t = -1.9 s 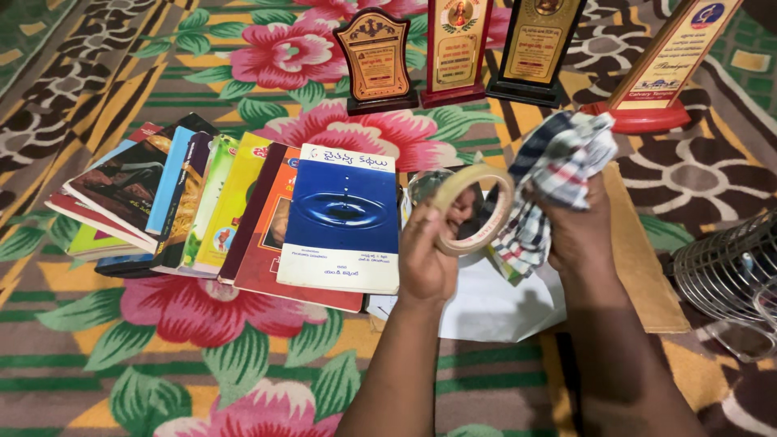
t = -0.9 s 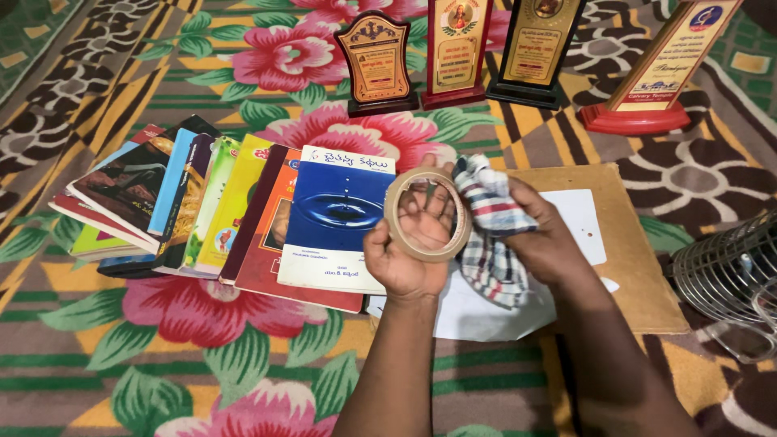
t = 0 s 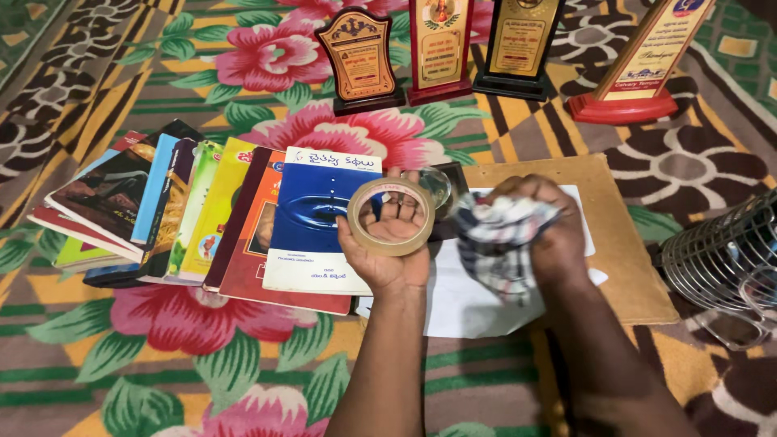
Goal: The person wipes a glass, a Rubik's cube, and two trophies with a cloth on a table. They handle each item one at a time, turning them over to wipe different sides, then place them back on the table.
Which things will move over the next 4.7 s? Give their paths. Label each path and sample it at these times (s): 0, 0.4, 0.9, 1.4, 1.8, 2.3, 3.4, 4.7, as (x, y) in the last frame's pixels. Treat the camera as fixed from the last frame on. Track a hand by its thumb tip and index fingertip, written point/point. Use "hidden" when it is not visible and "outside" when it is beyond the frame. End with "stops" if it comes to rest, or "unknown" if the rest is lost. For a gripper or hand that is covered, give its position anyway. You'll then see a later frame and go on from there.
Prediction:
roll of clear brownish tape: (390, 217) (433, 217) (451, 215) (525, 117) (510, 123) (509, 128) (524, 122) (524, 122)
plaid cloth: (500, 240) (501, 272) (519, 262) (567, 183) (542, 166) (538, 167) (579, 192) (499, 188)
Rubik's cube: hidden hidden hidden (507, 234) (507, 234) (507, 234) (521, 237) (464, 217)
left hand: (335, 220)/(368, 192) (390, 211)/(404, 164) (427, 216)/(427, 166) (456, 217)/(425, 164) (479, 216)/(446, 165) (476, 212)/(449, 167) (532, 265)/(519, 206) (498, 235)/(458, 200)
right hand: (519, 206)/(509, 209) (487, 211)/(469, 224) (496, 213)/(492, 223) (557, 126)/(552, 137) (532, 125)/(546, 140) (528, 128)/(552, 136) (632, 155)/(600, 156) (505, 216)/(504, 165)

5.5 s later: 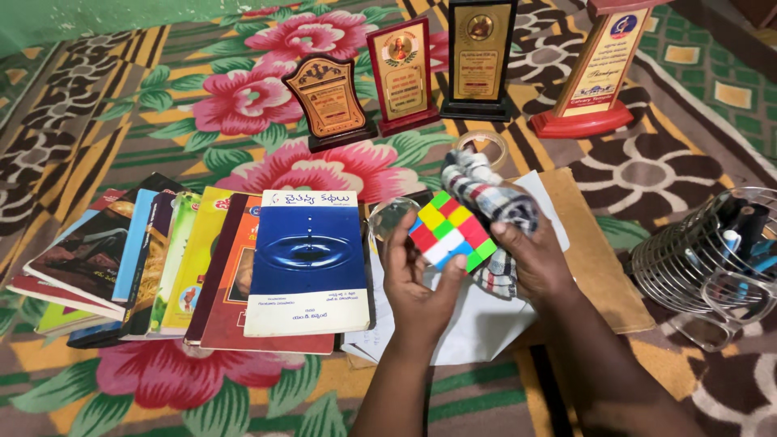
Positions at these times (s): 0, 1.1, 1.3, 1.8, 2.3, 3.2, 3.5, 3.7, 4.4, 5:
plaid cloth: (492, 209) (468, 209) (471, 211) (494, 203) (454, 219) (508, 259) stops
Rubik's cube: (450, 234) (437, 232) (441, 232) (434, 231) (395, 219) (463, 228) (476, 234) (495, 220) (483, 136) (481, 141)
left hand: (462, 257)/(411, 210) (470, 252)/(404, 215) (466, 258)/(414, 224) (419, 240)/(404, 215) (426, 240)/(369, 222) (466, 247)/(432, 216) (465, 240)/(449, 223) (461, 242)/(445, 216) (524, 293)/(514, 244) (521, 292)/(508, 244)
right hand: (495, 223)/(496, 186) (471, 242)/(467, 190) (465, 237)/(465, 191) (506, 201)/(502, 181) (458, 239)/(464, 199) (509, 213)/(511, 188) (490, 278)/(483, 203) (507, 257)/(500, 199) (476, 146)/(491, 111) (473, 144)/(492, 115)

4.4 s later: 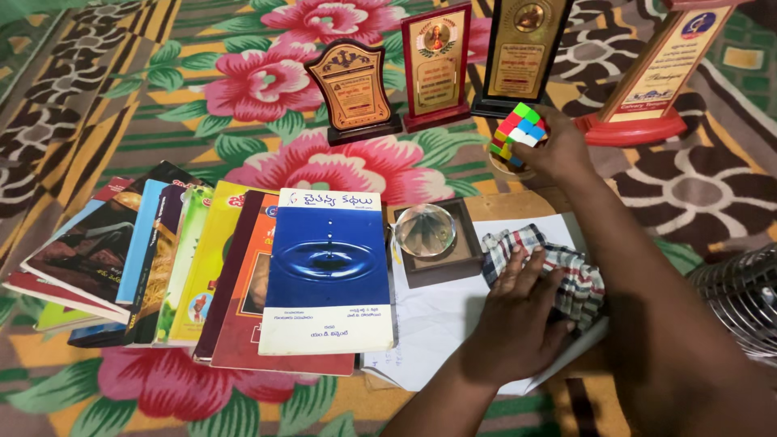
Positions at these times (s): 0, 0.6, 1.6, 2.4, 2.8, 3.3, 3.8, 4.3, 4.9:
black-framed trophy with gold plate: (522, 56) (522, 56) (522, 56) (536, 48) (562, 18) (519, 102) (451, 198) (437, 225) (431, 201)
left hand: (568, 327)/(559, 270) (564, 325)/(552, 268) (543, 149)/(533, 123) (513, 69)/(498, 42) (512, 45)/(473, 15) (469, 137)/(477, 123) (417, 222)/(419, 207) (404, 251)/(405, 233) (421, 258)/(422, 227)
right hand: (512, 149)/(530, 109) (509, 146)/(532, 113) (533, 75)/(568, 46) (539, 61)/(548, 48) (568, 37)/(578, 22) (539, 103)/(529, 77) (523, 248)/(522, 241) (508, 286)/(496, 258) (562, 209)/(549, 207)

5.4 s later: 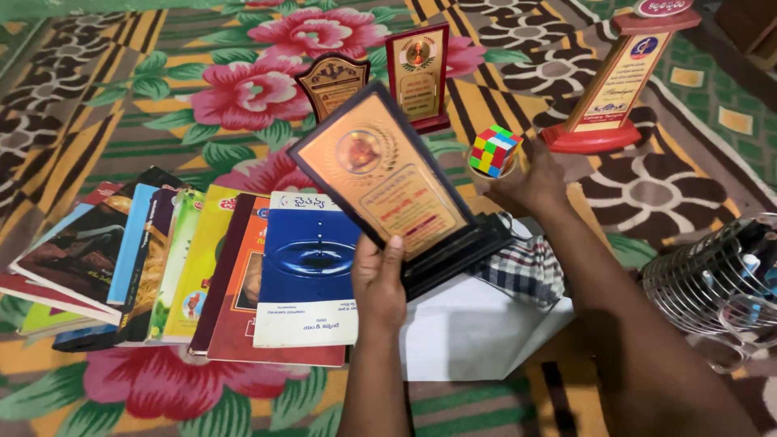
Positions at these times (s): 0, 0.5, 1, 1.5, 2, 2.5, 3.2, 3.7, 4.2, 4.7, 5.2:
roll of clear brownish tape: (494, 168) (487, 163) (517, 180) (526, 217) (533, 223) stops
plaid cloth: (522, 263) (522, 263) (522, 263) (522, 263) (522, 263) (519, 263) (411, 220) (501, 155) (421, 209) (465, 174) (477, 174)
Rubik's cube: (494, 152) (488, 147) (520, 166) (531, 207) (539, 208) stops
black-framed trophy with gold plate: (392, 191) (419, 190) (406, 193) (418, 194) (401, 191) (398, 195) (436, 174) (469, 222) (416, 182) (408, 200) (470, 237)
left hand: (396, 239)/(397, 214) (417, 238)/(417, 212) (412, 236)/(407, 211) (418, 239)/(419, 217) (409, 236)/(407, 213) (407, 236)/(408, 217) (430, 263)/(439, 238) (463, 265)/(467, 240) (419, 257)/(419, 229) (413, 257)/(417, 229) (460, 265)/(458, 232)
right hand: (494, 187)/(538, 137) (458, 167)/(532, 117) (498, 197)/(574, 138) (519, 241)/(570, 181) (512, 286)/(533, 232) (546, 283)/(527, 250) (425, 281)/(406, 239) (487, 214)/(501, 172) (434, 265)/(433, 225) (468, 233)/(468, 192) (480, 231)/(477, 200)

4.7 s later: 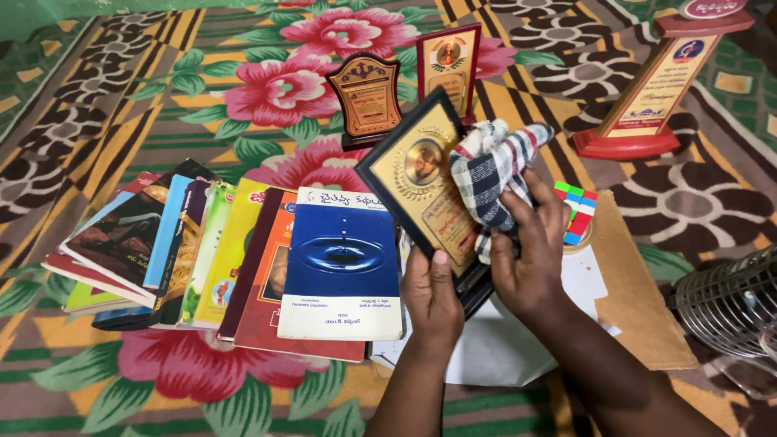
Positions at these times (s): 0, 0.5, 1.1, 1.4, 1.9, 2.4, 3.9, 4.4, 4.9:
plaid cloth: (495, 174) (503, 174) (511, 185) (547, 184) (537, 221) (537, 229) (475, 240) (413, 262) (410, 270)
black-framed trophy with gold plate: (437, 198) (498, 237) (443, 201) (427, 197) (432, 210) (427, 206) (485, 284) (398, 246) (360, 250)
left hand: (440, 255)/(445, 227) (486, 265)/(485, 232) (434, 248)/(428, 216) (413, 244)/(413, 212) (408, 248)/(416, 214) (404, 245)/(413, 212) (470, 348)/(496, 267) (405, 309)/(419, 222) (414, 305)/(395, 229)
right hand: (496, 233)/(498, 192) (509, 232)/(508, 200) (513, 219)/(517, 177) (553, 205)/(555, 169) (582, 290)/(525, 206) (558, 302)/(529, 218) (499, 261)/(528, 205) (472, 296)/(451, 258) (469, 291)/(444, 264)

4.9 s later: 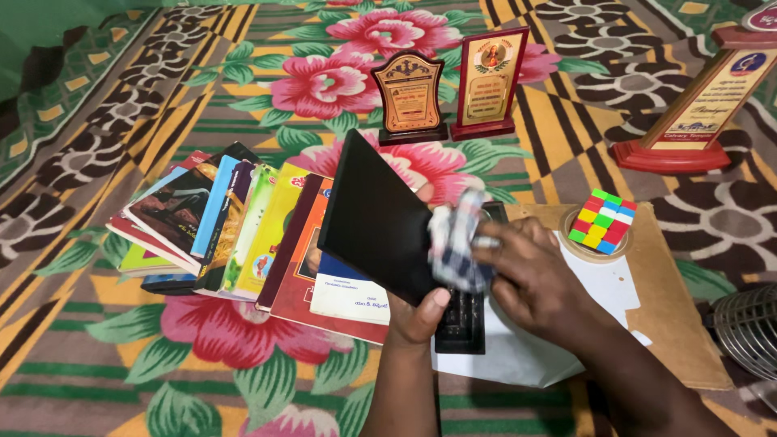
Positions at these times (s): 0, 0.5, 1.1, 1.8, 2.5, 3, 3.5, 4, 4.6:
plaid cloth: (459, 243) (454, 302) (472, 224) (464, 244) (502, 225) (507, 231) (577, 177) (534, 228) (515, 207)
black-framed trophy with gold plate: (395, 237) (358, 244) (363, 248) (389, 241) (408, 225) (415, 217) (497, 242) (440, 219) (400, 222)
left hand: (445, 292)/(429, 220) (416, 284)/(373, 209) (424, 288)/(378, 209) (437, 303)/(414, 213) (413, 260)/(406, 214) (412, 227)/(398, 196) (484, 263)/(471, 219) (445, 245)/(427, 211) (407, 240)/(386, 209)
right hand: (499, 286)/(475, 257) (508, 330)/(476, 305) (490, 278)/(464, 242) (497, 303)/(464, 272) (503, 255)/(506, 209) (520, 263)/(505, 228) (566, 231)/(581, 184) (564, 257)/(542, 233) (524, 267)/(533, 197)

